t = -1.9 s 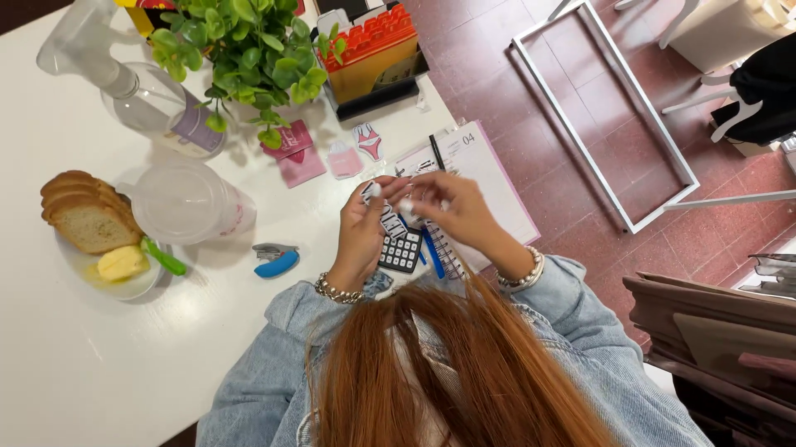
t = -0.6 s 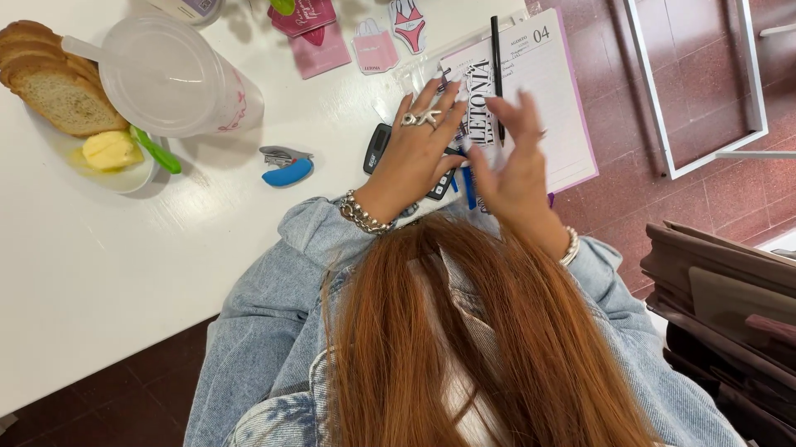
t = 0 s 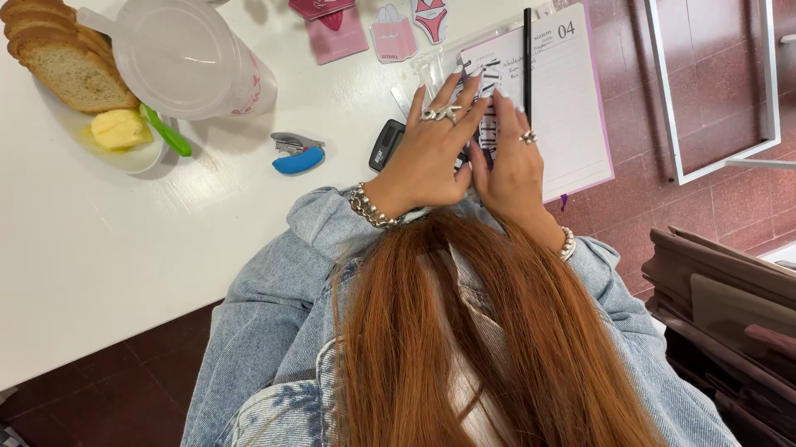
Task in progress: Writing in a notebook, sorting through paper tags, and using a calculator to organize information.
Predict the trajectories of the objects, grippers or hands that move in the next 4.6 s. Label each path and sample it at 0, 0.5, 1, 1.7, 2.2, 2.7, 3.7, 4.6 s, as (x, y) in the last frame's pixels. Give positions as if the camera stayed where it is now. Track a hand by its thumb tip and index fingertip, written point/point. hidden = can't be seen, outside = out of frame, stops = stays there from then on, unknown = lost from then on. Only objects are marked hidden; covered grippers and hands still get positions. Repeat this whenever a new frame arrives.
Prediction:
white LETONIA sticker tags: (485, 109) (474, 107) (471, 111) (476, 139) (466, 149) (470, 152) outside outside
left hand: (465, 164)/(489, 96) (476, 116)/(485, 90) (459, 106)/(483, 102) (467, 118)/(497, 152) (470, 120)/(492, 156) (480, 123)/(490, 163) (449, 92)/(471, 75) (449, 93)/(464, 97)
right hand: (475, 141)/(502, 101) (497, 138)/(492, 111) (483, 162)/(478, 102) (513, 93)/(503, 86) (495, 113)/(489, 108) (501, 126)/(499, 118) outside outside

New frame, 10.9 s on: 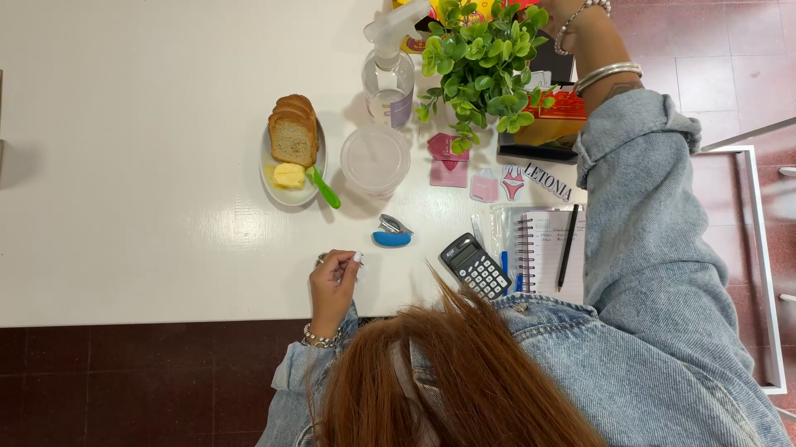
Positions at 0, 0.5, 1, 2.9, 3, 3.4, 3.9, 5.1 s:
black calculator: (475, 267) (475, 267) (475, 267) (475, 267) (475, 267) (468, 271) (433, 284) (433, 284)
blue-handled scissors: (480, 236) (480, 236) (480, 236) (480, 236) (480, 236) (480, 236) (482, 257) hidden
left hand: (354, 256)/(358, 256) (355, 255)/(358, 255) (355, 256)/(359, 256) (369, 264)/(370, 261) (373, 266)/(374, 262) (383, 268)/(382, 267) (385, 271)/(386, 271) (397, 265)/(397, 242)

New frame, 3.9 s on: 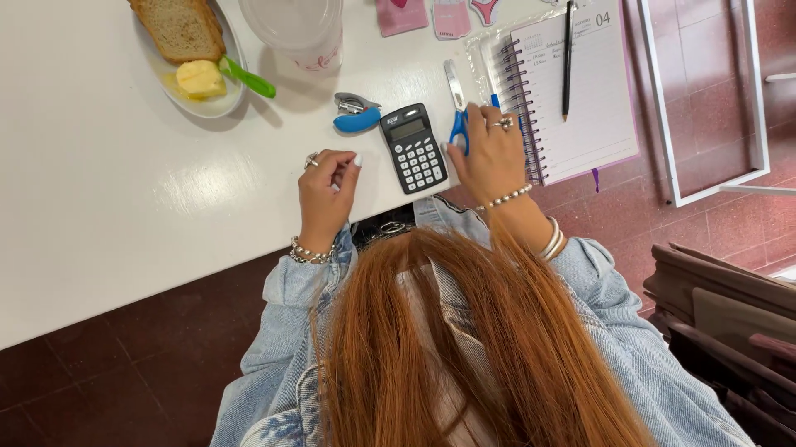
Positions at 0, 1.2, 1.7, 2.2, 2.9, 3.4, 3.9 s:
black calculator: (414, 149) (414, 149) (414, 149) (414, 149) (412, 155) (414, 153) (443, 133)
blue-handled scissors: (459, 109) hidden outside outside hidden hidden hidden
small blue stapler: (356, 113) (356, 113) (356, 123) (361, 127) outside hidden hidden
left hand: (354, 158)/(356, 159) (366, 148)/(356, 120) (363, 146)/(354, 116) (366, 139)/(353, 106) (406, 155)/(383, 114) (409, 177)/(392, 124) (436, 158)/(424, 103)
right hand: (443, 144)/(463, 108) outside outside unknown

